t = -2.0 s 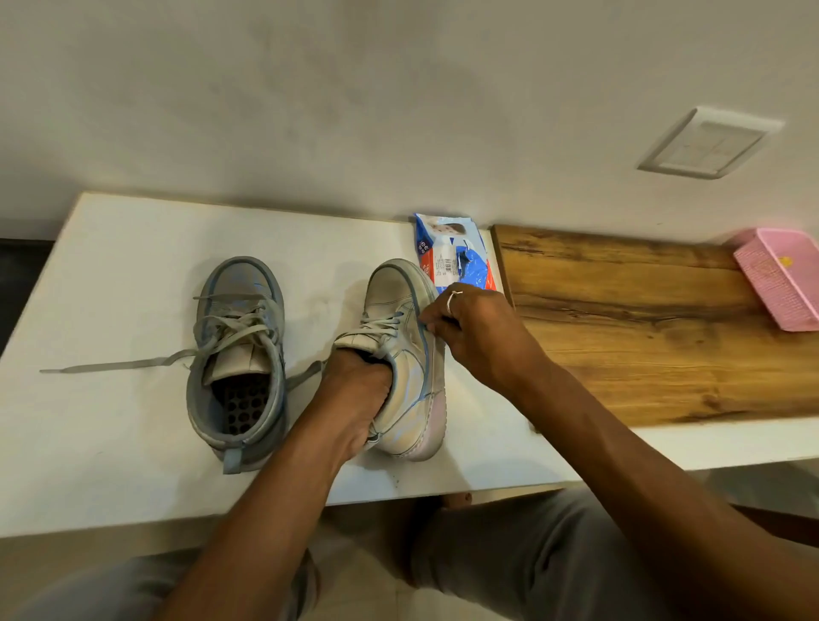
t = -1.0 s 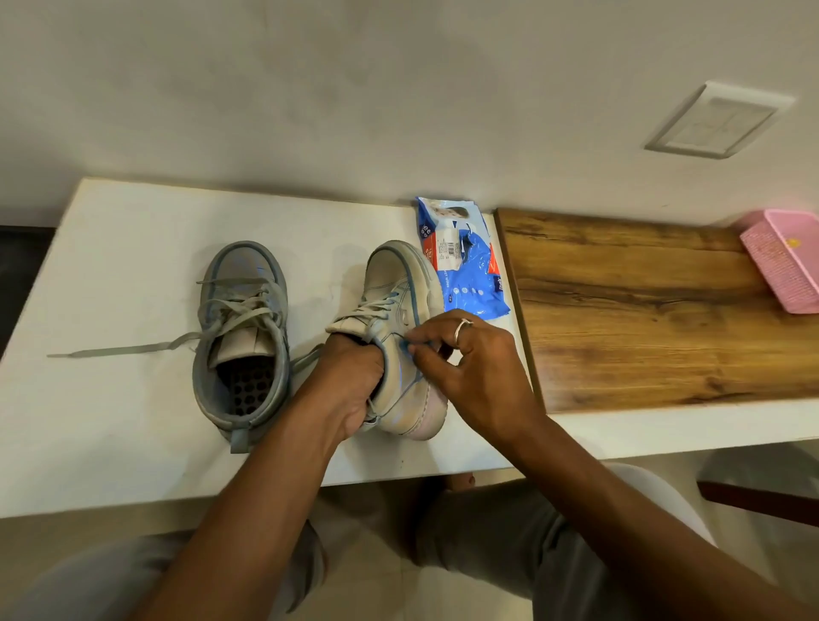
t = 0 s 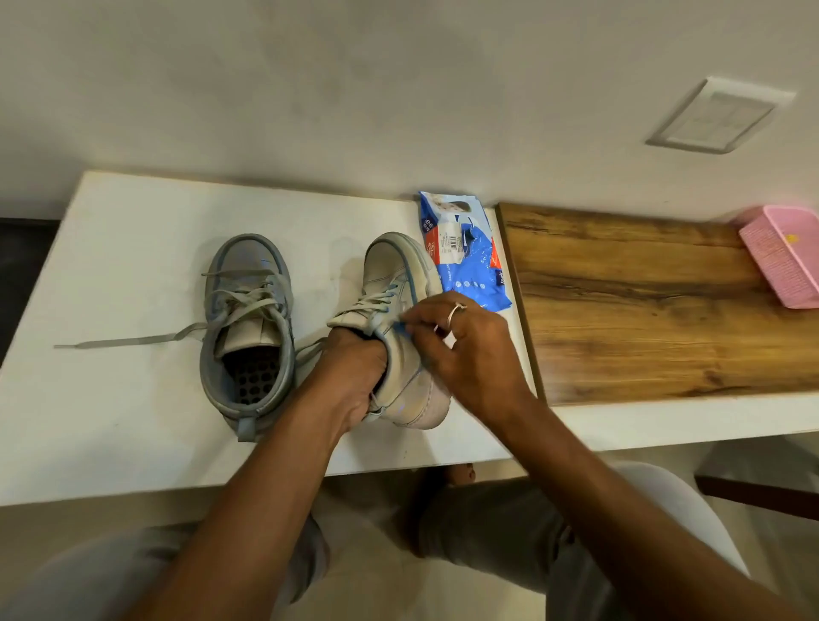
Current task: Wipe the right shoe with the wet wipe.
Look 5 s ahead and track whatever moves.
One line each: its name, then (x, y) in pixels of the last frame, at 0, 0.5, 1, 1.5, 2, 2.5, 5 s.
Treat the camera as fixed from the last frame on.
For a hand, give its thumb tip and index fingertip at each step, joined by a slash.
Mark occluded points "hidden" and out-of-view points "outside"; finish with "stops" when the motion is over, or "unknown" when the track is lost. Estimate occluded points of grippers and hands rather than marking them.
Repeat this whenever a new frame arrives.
small blue wet wipe: (402, 327) (409, 313) (399, 290) (399, 313) (407, 310) (416, 271) (391, 329)
left hand: (386, 338)/(400, 313) (390, 338)/(397, 313) (395, 330)/(398, 318) (387, 330)/(400, 317) (386, 330)/(398, 314) (394, 332)/(400, 316) (372, 306)/(410, 325)
right hand: (415, 323)/(405, 313) (423, 303)/(404, 300) (404, 284)/(392, 276) (407, 310)/(393, 304) (403, 316)/(414, 300) (418, 261)/(411, 241) (407, 321)/(390, 313)

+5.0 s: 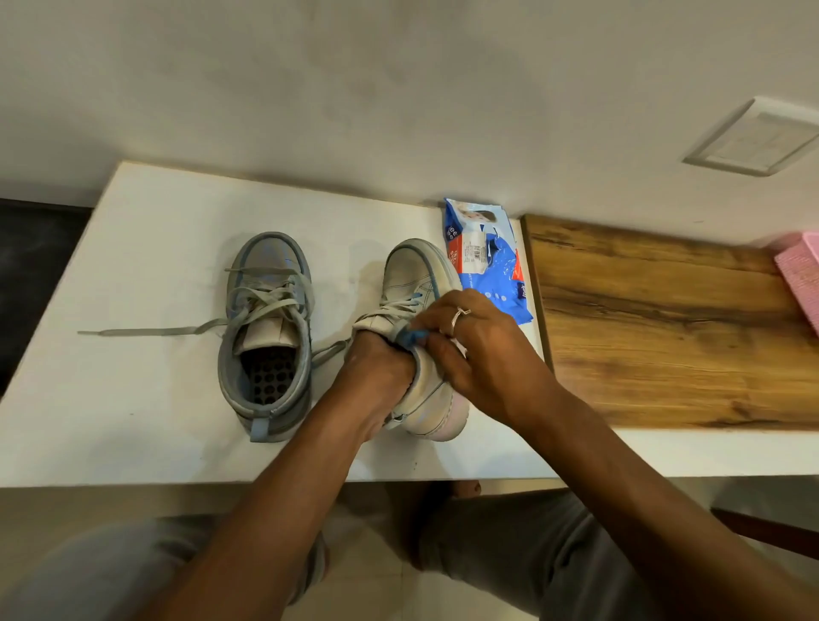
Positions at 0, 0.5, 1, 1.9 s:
small blue wet wipe: (411, 338) (406, 338) (424, 341) (422, 310)
left hand: (391, 312)/(429, 335) (401, 353)/(401, 344) (401, 358)/(394, 345) (418, 341)/(426, 327)
right hand: (427, 331)/(410, 321) (419, 330)/(403, 322) (432, 338)/(420, 326) (427, 303)/(425, 300)

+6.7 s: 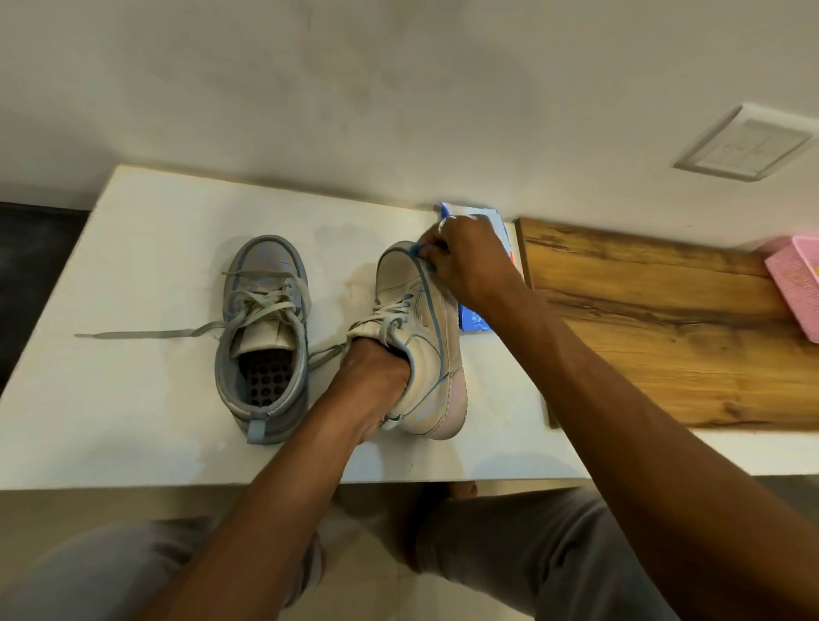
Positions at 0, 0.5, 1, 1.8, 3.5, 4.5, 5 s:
small blue wet wipe: (417, 251) (408, 246) (434, 280) (425, 320) (399, 323) (409, 306) (410, 322)
right hand: (426, 245)/(419, 251) (421, 240)/(414, 245) (444, 274)/(436, 276) (434, 321)/(421, 312) (410, 318)/(401, 313) (417, 299)/(417, 302) (412, 321)/(411, 319)

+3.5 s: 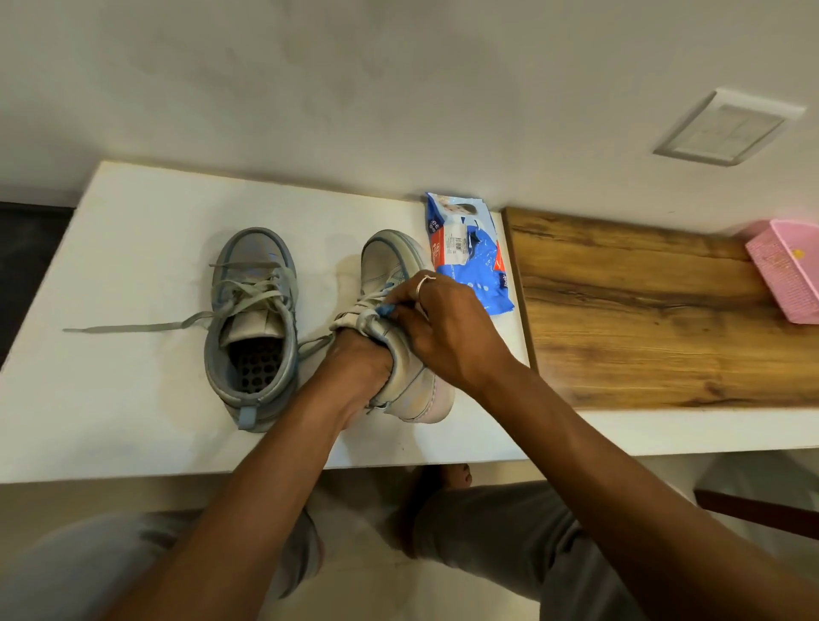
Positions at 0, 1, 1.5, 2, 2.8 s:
small blue wet wipe: (385, 310) (395, 293) (396, 308) (392, 281) (416, 323)
right hand: (396, 304)/(387, 300) (403, 286)/(403, 289) (398, 307)/(398, 306) (398, 271)/(408, 279) (420, 318)/(418, 323)

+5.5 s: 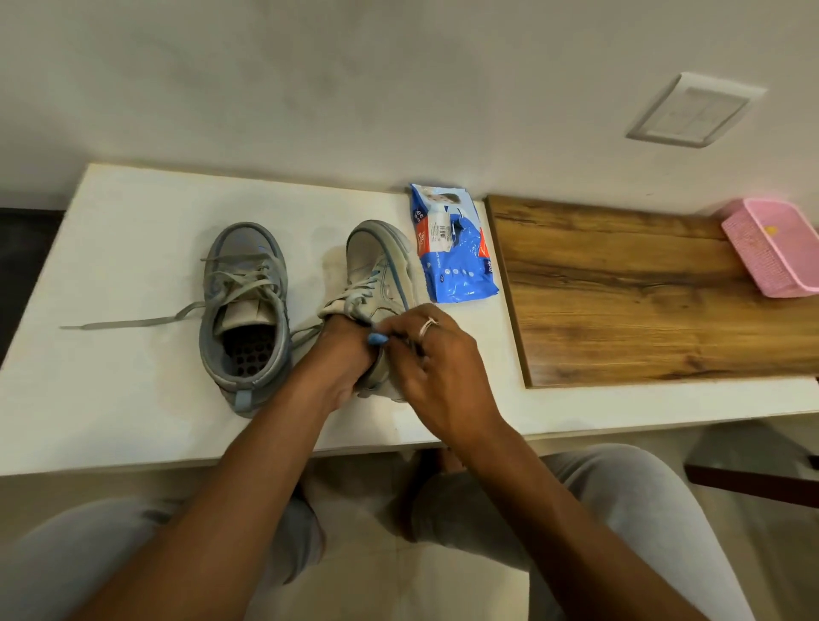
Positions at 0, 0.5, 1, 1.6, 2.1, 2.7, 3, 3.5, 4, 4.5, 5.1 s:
small blue wet wipe: (377, 339) (375, 326) (413, 352) (421, 361) (427, 365) (409, 364) (413, 347) (402, 374) (429, 338) (418, 355) (414, 341)
right hand: (392, 337)/(378, 326) (387, 318)/(370, 310) (419, 351)/(411, 340) (424, 367)/(422, 364) (427, 366)/(424, 367) (411, 369)/(409, 361) (420, 353)/(417, 343) (405, 379)/(404, 366) (436, 338)/(433, 333) (424, 355)/(421, 344) (420, 346)/(417, 334)

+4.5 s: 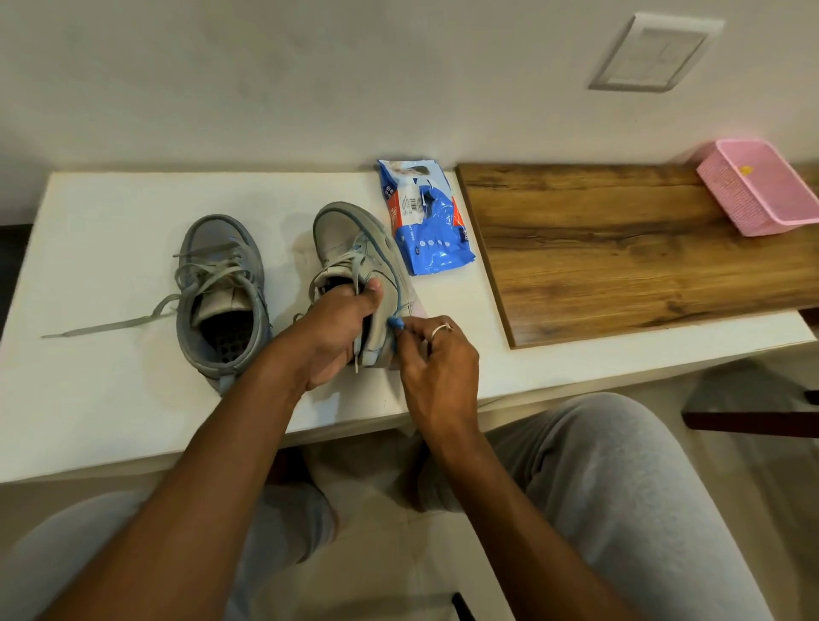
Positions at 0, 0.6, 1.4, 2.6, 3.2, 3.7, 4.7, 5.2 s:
small blue wet wipe: (395, 323) (389, 310) (396, 304) (390, 316) (401, 330) (384, 259) (346, 231) (361, 221)
right hand: (400, 322)/(398, 312) (395, 314)/(392, 303) (407, 306)/(402, 293) (400, 316)/(393, 305) (408, 331)/(405, 320) (391, 259)/(384, 252) (348, 225)/(354, 230) (370, 216)/(367, 216)

